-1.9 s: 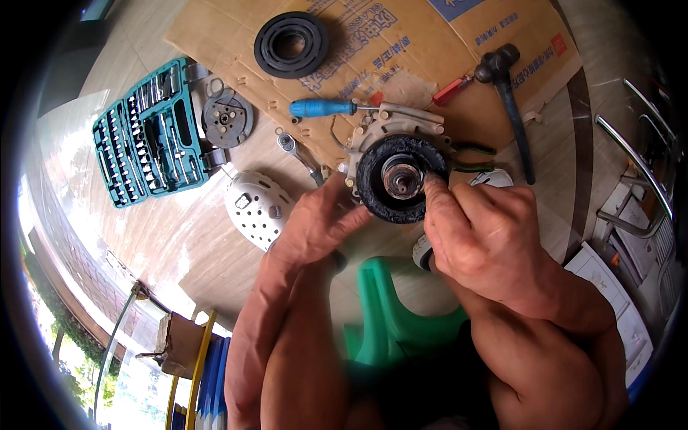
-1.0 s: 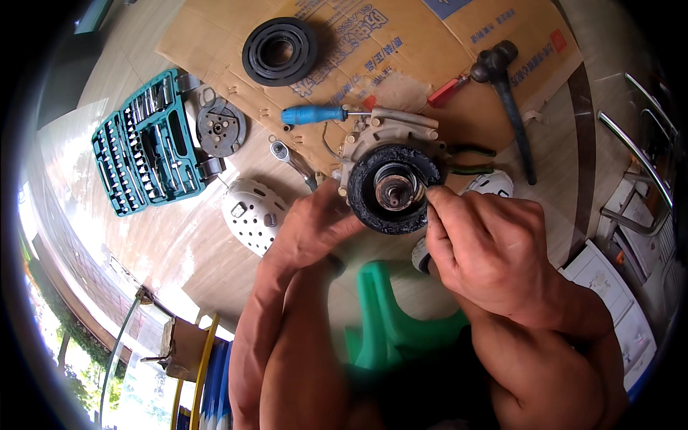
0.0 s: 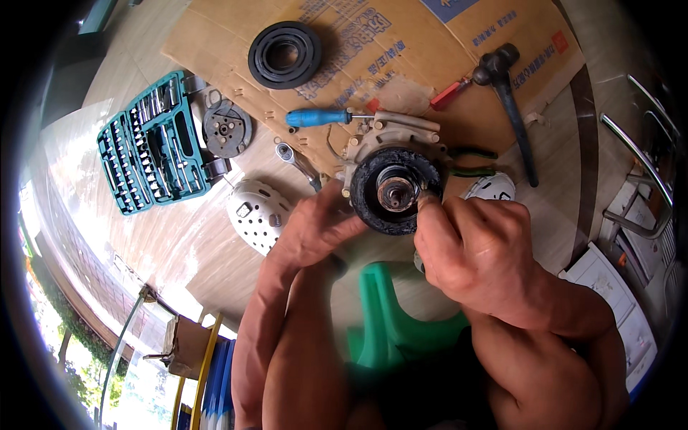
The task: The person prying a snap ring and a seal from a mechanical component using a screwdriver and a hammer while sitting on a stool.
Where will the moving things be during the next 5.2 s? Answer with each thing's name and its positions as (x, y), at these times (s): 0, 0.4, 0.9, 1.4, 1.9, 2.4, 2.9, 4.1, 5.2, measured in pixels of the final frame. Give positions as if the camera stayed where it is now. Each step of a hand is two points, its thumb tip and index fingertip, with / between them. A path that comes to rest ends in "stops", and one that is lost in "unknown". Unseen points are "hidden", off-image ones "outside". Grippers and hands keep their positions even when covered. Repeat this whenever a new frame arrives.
green-handled screwdriver: (424, 191) (420, 191) (495, 197) (489, 163) (504, 159) (496, 136) (470, 95) (458, 107) (467, 130)
left hand: (368, 221)/(356, 192) (369, 219)/(356, 192) (380, 295)/(354, 276) (447, 411)/(434, 390) (443, 395)/(446, 371) (313, 247)/(309, 235) (317, 211)/(315, 202) (338, 226)/(340, 206) (337, 206)/(337, 192)
right hand: (432, 233)/(439, 225) (427, 231)/(429, 218) (488, 200)/(489, 173) (483, 165)/(481, 157) (494, 160)/(494, 150) (488, 135)/(487, 119) (470, 107)/(464, 82) (458, 145)/(446, 108) (461, 138)/(463, 124)

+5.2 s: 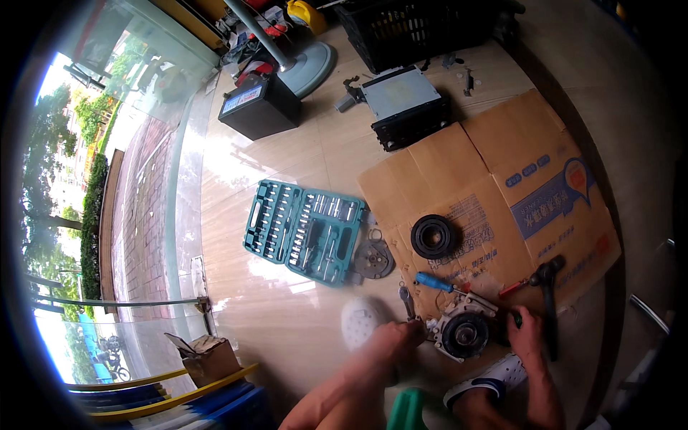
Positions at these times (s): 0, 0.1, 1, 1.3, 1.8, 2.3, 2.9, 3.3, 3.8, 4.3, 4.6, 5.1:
green-handled screwdriver: (515, 313) (522, 312) (516, 335) (491, 336) (469, 314) (453, 318) (440, 321) (439, 319) (440, 320) (440, 318) (442, 318) (446, 317)
left hand: (418, 338)/(420, 330) (424, 338)/(432, 327) (425, 341)/(426, 330) (424, 327)/(424, 321) (458, 324)/(470, 294) (456, 325)/(456, 304) (440, 326)/(437, 313) (435, 325)/(432, 311) (438, 326)/(436, 312) (439, 325)/(440, 312) (444, 325)/(446, 314) (449, 322)/(451, 314)
right hand: (509, 317)/(514, 308) (518, 316)/(523, 308) (506, 333)/(511, 330) (484, 336)/(493, 328) (457, 324)/(478, 312) (485, 316)/(490, 298) (534, 311)/(549, 298) (537, 301)/(550, 287) (538, 298)/(554, 283) (541, 301)/(554, 295) (543, 290)/(552, 288) (547, 290)/(552, 297)

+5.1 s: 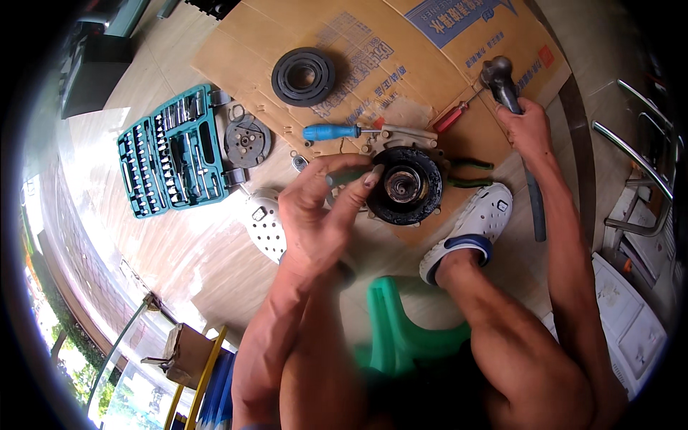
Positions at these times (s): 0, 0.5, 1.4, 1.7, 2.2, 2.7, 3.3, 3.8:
ball-peen hammer: (519, 124) (500, 106) hidden hidden hidden hidden hidden hidden
left hand: (366, 178)/(364, 165) (371, 176)/(364, 162) (332, 194)/(329, 181) (359, 194)/(349, 164) (362, 191)/(351, 165) (354, 184)/(356, 166) (361, 176)/(363, 161) (364, 168)/(364, 159)
right hand: (495, 108)/(505, 118) (467, 155)/(465, 56) unknown

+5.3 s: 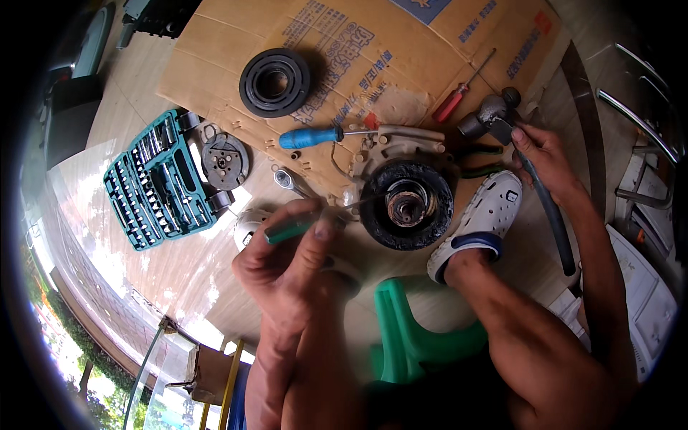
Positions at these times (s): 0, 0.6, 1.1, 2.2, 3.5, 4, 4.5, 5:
green-handled screwdriver: (320, 217) (301, 256) (294, 248) (338, 201) (345, 204) stops
ball-peen hammer: (523, 161) (507, 169) (505, 163) (505, 169) stops
left hand: (319, 223)/(311, 201) (302, 267)/(289, 242) (304, 251)/(292, 225) (351, 208)/(336, 189) (357, 208)/(343, 192) stops
right hand: (514, 127)/(506, 138) (483, 139)/(478, 146) (477, 147)/(476, 141) (474, 147)/(478, 142) (475, 147)/(477, 137) (476, 146)/(475, 132) (475, 147)/(477, 137) (476, 147)/(479, 139)

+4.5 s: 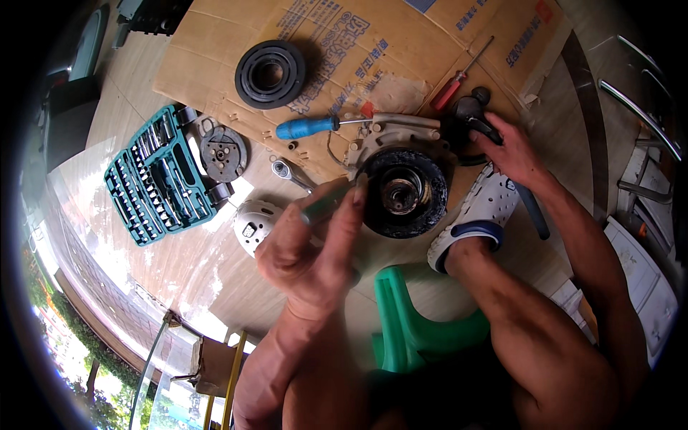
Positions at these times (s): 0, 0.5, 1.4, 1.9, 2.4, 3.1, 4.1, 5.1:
green-handled screwdriver: (344, 192) (343, 190) (345, 194) (297, 204) (508, 341) (470, 235) (476, 140) (439, 155)
ball-peen hammer: (509, 159) (510, 159) (506, 158) (507, 159) (504, 160) (496, 186) stops
left hand: (352, 198)/(338, 184) (353, 197)/(338, 180) (360, 197)/(344, 179) (312, 208)/(301, 190) (481, 312)/(496, 295) (460, 264)/(453, 228) (420, 238)/(356, 149) (416, 244)/(359, 153)
right hand: (475, 135)/(477, 126) (475, 135)/(478, 127) (474, 134)/(476, 126) (473, 132)/(474, 121) (478, 139)/(484, 123) (464, 252)/(452, 213) (523, 131)/(502, 95) (461, 158)/(454, 124)

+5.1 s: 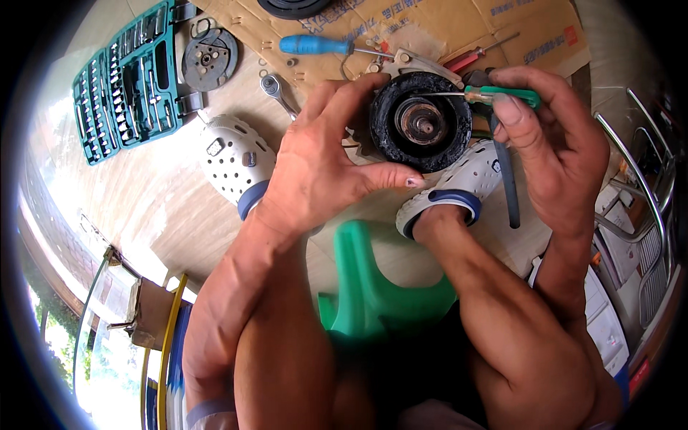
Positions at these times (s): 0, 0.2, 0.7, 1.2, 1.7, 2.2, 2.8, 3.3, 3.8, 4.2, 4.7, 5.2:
green-handled screwdriver: (476, 96) (470, 98) (488, 89) (467, 106) (480, 112) (481, 115) (483, 114) (480, 120) (484, 120) (481, 120) (483, 121) (483, 113)
left hand: (414, 189)/(377, 78) (415, 187)/(381, 79) (409, 189)/(376, 81) (408, 194)/(373, 82) (409, 196)/(375, 86) (407, 196)/(373, 86) (404, 188)/(374, 85) (398, 189)/(371, 85) stops
right hand: (500, 103)/(497, 73) (483, 103)/(481, 76) (506, 104)/(510, 65) (476, 118)/(475, 91) (487, 120)/(484, 95) (487, 126)/(489, 103) (482, 121)/(479, 104) (479, 122)/(477, 107) (486, 119)/(480, 104) (479, 122)/(477, 110) (483, 120)/(475, 110) (483, 111)/(478, 101)

